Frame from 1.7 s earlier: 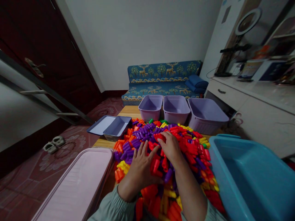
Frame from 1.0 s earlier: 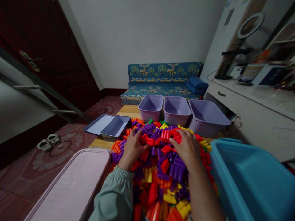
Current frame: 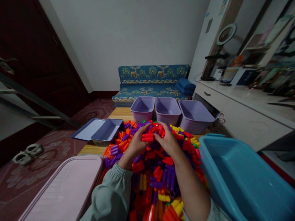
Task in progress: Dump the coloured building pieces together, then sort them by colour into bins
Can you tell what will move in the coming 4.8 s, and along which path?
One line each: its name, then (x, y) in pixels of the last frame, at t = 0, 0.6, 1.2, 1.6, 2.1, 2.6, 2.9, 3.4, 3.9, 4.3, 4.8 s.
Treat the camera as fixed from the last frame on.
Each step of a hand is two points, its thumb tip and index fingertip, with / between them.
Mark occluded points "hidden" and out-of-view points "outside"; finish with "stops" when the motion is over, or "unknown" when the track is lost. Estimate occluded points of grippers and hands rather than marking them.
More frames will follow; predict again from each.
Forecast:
left hand: (153, 139)/(153, 123) (138, 175)/(134, 149) (153, 159)/(144, 136) (158, 146)/(154, 128) (154, 148)/(144, 131) (156, 147)/(149, 126) (148, 139)/(150, 124) (149, 158)/(144, 138) (160, 153)/(152, 132) (150, 138)/(146, 123) (134, 186)/(134, 155)
right hand: (154, 133)/(157, 122) (164, 162)/(169, 143) (156, 146)/(158, 136) (158, 137)/(160, 127) (159, 135)/(169, 129) (151, 137)/(155, 128) (155, 135)/(157, 125) (157, 143)/(165, 138) (156, 137)/(160, 133) (157, 133)/(160, 123) (166, 159)/(171, 146)

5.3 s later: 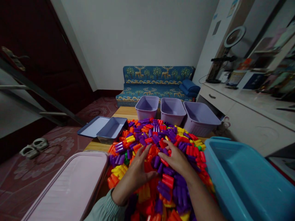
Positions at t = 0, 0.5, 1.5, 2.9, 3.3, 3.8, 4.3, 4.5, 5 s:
left hand: (157, 173)/(151, 145) (150, 147)/(148, 135) (160, 155)/(155, 135) (154, 148)/(158, 138) (150, 144)/(145, 134) (156, 150)/(152, 133) (162, 145)/(160, 124) (158, 142)/(162, 129) (156, 141)/(158, 128)
right hand: (160, 153)/(163, 141) (167, 142)/(168, 134) (154, 144)/(157, 131) (186, 125)/(192, 117) (169, 135)/(172, 140) (159, 139)/(163, 142) (161, 131)/(160, 126) (165, 133)/(165, 126) (164, 139)/(163, 130)

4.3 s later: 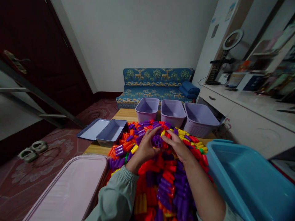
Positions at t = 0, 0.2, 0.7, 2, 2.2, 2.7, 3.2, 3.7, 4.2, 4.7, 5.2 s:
pile of coloured building pieces: (159, 165) (159, 165) (160, 166) (160, 172) (160, 171) (161, 173) (161, 172) (161, 170) (160, 169) (160, 166) (159, 169)
left hand: (163, 148)/(161, 127) (159, 145)/(162, 132) (156, 144)/(159, 131) (151, 157)/(149, 140) (145, 160)/(147, 145) outside/(162, 178) (155, 162)/(154, 141) (144, 217)/(155, 170) (154, 165)/(159, 146) outside/(156, 191) (143, 219)/(158, 191)
right hand: (162, 134)/(161, 129) (165, 135)/(166, 129) (165, 142)/(164, 133) (154, 152)/(157, 137) (152, 192)/(149, 158) (164, 158)/(165, 148) (165, 160)/(166, 149) (173, 205)/(165, 162) (162, 153)/(161, 137) outside/(157, 202) (173, 202)/(158, 191)

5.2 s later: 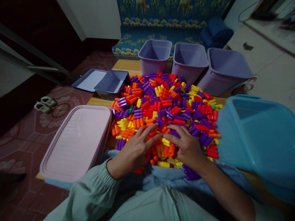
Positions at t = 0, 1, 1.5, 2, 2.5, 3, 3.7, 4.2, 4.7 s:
left hand: (148, 152)/(163, 135) (134, 170)/(150, 144) (135, 169)/(142, 159) (156, 140)/(161, 126) (142, 158)/(153, 138) (154, 154)/(159, 130) (173, 104)/(162, 80) (155, 163)/(162, 145) (160, 160)/(164, 139)
right hand: (175, 144)/(162, 136) (169, 167)/(162, 141) (171, 164)/(159, 144) (169, 160)/(161, 144) (169, 161)/(158, 134) (169, 158)/(157, 135) (170, 103)/(181, 84) (203, 164)/(202, 148) (181, 162)/(185, 138)

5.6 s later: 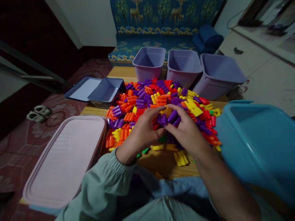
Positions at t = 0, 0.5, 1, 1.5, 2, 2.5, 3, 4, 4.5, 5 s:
pile of coloured building pieces: (163, 120) (164, 120) (165, 122) (165, 122) (164, 123) (164, 122) (163, 123) (164, 125) (163, 126) (165, 128)
left hand: (165, 128)/(168, 109) (167, 102)/(172, 84) (153, 108)/(159, 96) (153, 116)/(158, 105) (164, 123)/(166, 100) (165, 119)/(166, 98) (160, 108)/(156, 93) (158, 104)/(153, 84) (161, 119)/(150, 96) (154, 105)/(151, 84)
right hand: (167, 123)/(167, 105) (171, 94)/(172, 82) (129, 154)/(117, 152) (131, 154)/(127, 153) (179, 110)/(179, 100) (179, 101)/(187, 96) (182, 119)/(189, 104) (153, 99)/(161, 83) (173, 112)/(179, 102) (168, 110)/(164, 96)

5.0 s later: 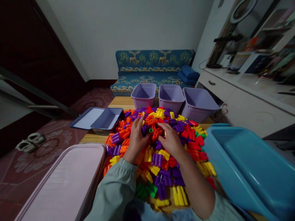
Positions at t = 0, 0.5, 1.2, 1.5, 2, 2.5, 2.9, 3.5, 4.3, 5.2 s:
pile of coloured building pieces: (159, 153) (158, 143) (158, 145) stops
orange building piece: hidden hidden hidden hidden hidden (160, 124) (159, 125) (155, 128) (160, 131) (158, 131)
left hand: (149, 131)/(146, 115) (143, 120)/(145, 119) (152, 130)/(153, 129) (146, 128)/(151, 122) (147, 129)/(151, 128) (146, 120)/(143, 120) (150, 122)/(147, 121) (153, 124)/(153, 123) (152, 131)/(153, 129) (150, 148)/(153, 135)
right hand: (161, 135)/(156, 123) (164, 126)/(162, 120) (160, 134)/(153, 123) (159, 133)/(151, 122) (157, 130)/(153, 126) (161, 124)/(159, 122) (160, 125)/(160, 122) (154, 128)/(156, 125) (160, 134)/(160, 127) (160, 138)/(155, 127)

